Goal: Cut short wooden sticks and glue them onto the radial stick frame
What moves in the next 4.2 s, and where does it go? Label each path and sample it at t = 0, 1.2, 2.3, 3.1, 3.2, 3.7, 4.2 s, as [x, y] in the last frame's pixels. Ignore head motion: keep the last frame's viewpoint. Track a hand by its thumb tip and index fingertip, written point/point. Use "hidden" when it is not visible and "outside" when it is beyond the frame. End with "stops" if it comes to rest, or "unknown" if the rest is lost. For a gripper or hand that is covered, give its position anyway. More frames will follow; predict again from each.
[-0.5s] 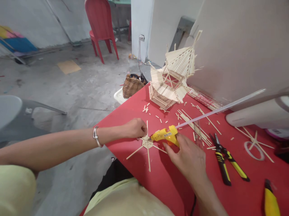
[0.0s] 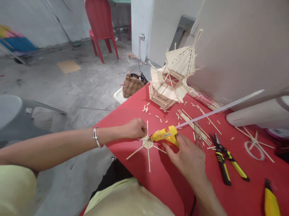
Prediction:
yellow hot glue gun: [168, 134] [163, 131] [152, 124] [150, 124] stops
left hand: [142, 136]/[144, 138] [141, 133]/[143, 132] [136, 133]/[140, 133] [138, 135]/[139, 134] stops
right hand: [167, 143]/[174, 138] [164, 139]/[173, 135] [161, 129]/[162, 125] [159, 129]/[159, 125] stops

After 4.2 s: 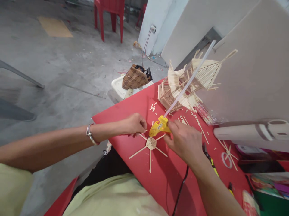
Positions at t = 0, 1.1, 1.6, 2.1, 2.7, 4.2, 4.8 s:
yellow hot glue gun: [160, 126] [165, 128] [184, 147] [186, 149] stops
short wooden stick: [145, 131] [147, 132] [150, 134] [151, 134] [151, 137] stops
left hand: [144, 133]/[145, 132] [144, 133]/[146, 133] [147, 134]/[149, 136] [150, 135]/[150, 136] [150, 135]/[151, 137] stops
right hand: [170, 132]/[170, 127] [172, 135]/[175, 131] [177, 154]/[183, 158] [184, 157]/[193, 156] [158, 154]/[155, 152] stops

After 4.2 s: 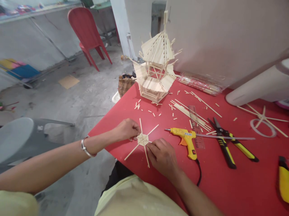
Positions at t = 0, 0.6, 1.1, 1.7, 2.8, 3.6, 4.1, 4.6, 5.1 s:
yellow hot glue gun: [185, 136] [185, 136] [185, 136] [185, 136] [185, 136] [185, 136] [185, 136] [184, 135] [191, 136]
short wooden stick: hidden hidden hidden hidden hidden hidden hidden [139, 100] [129, 123]
left hand: [137, 135]/[140, 136] [137, 135]/[140, 136] [136, 132]/[138, 133] [133, 131]/[137, 130] [128, 138]/[130, 142] [126, 139]/[129, 140] [136, 107]/[137, 109] [138, 109]/[139, 109] [131, 128]/[130, 123]
right hand: [149, 148]/[148, 149] [149, 148]/[148, 149] [149, 148]/[148, 148] [149, 148]/[148, 148] [148, 149]/[147, 147] [143, 147]/[145, 150] [153, 146]/[154, 148] [187, 147]/[190, 140] [189, 149]/[190, 143]

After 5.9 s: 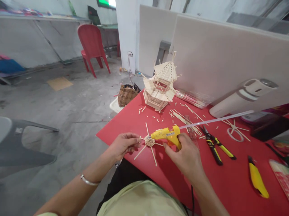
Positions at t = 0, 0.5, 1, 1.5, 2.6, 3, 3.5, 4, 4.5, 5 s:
yellow hot glue gun: [170, 134] [162, 133] [158, 132] [158, 132] [158, 132] [158, 132] [157, 132] [157, 133] [158, 132] [161, 131]
right hand: [166, 142]/[173, 142] [165, 141]/[169, 137] [164, 139]/[167, 135] [164, 139]/[166, 135] [164, 138]/[166, 134] [165, 138]/[166, 134] [165, 138]/[165, 134] [165, 139]/[165, 134] [166, 138]/[166, 134] [166, 138]/[168, 134]

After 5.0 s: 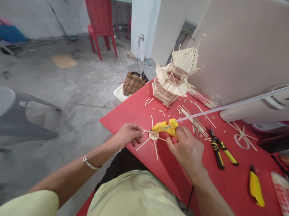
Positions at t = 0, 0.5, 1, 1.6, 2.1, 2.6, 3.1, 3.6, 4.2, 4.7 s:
yellow hot glue gun: [168, 127] [174, 127] [169, 136] [166, 135] [166, 136] [166, 136] [167, 136] [172, 136] [168, 137] [168, 137]
right hand: [173, 135]/[175, 130] [178, 135]/[181, 130] [175, 143]/[177, 137] [174, 143]/[173, 138] [174, 143]/[173, 138] [174, 143]/[173, 137] [174, 144]/[173, 138] [174, 143]/[177, 140] [173, 146]/[175, 138] [174, 146]/[173, 139]

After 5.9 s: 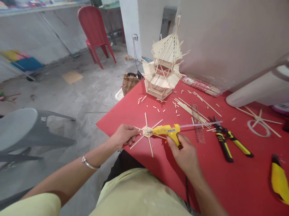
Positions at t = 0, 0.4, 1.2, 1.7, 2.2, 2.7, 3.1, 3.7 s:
yellow hot glue gun: [169, 131] [176, 129] [175, 131] [175, 130] [173, 131] [167, 129] [171, 131] [173, 133]
right hand: [169, 139]/[172, 140] [177, 135]/[178, 137] [176, 137]/[178, 137] [176, 137]/[177, 137] [174, 138]/[175, 138] [168, 137]/[172, 132] [172, 140]/[176, 134] [175, 141]/[178, 135]

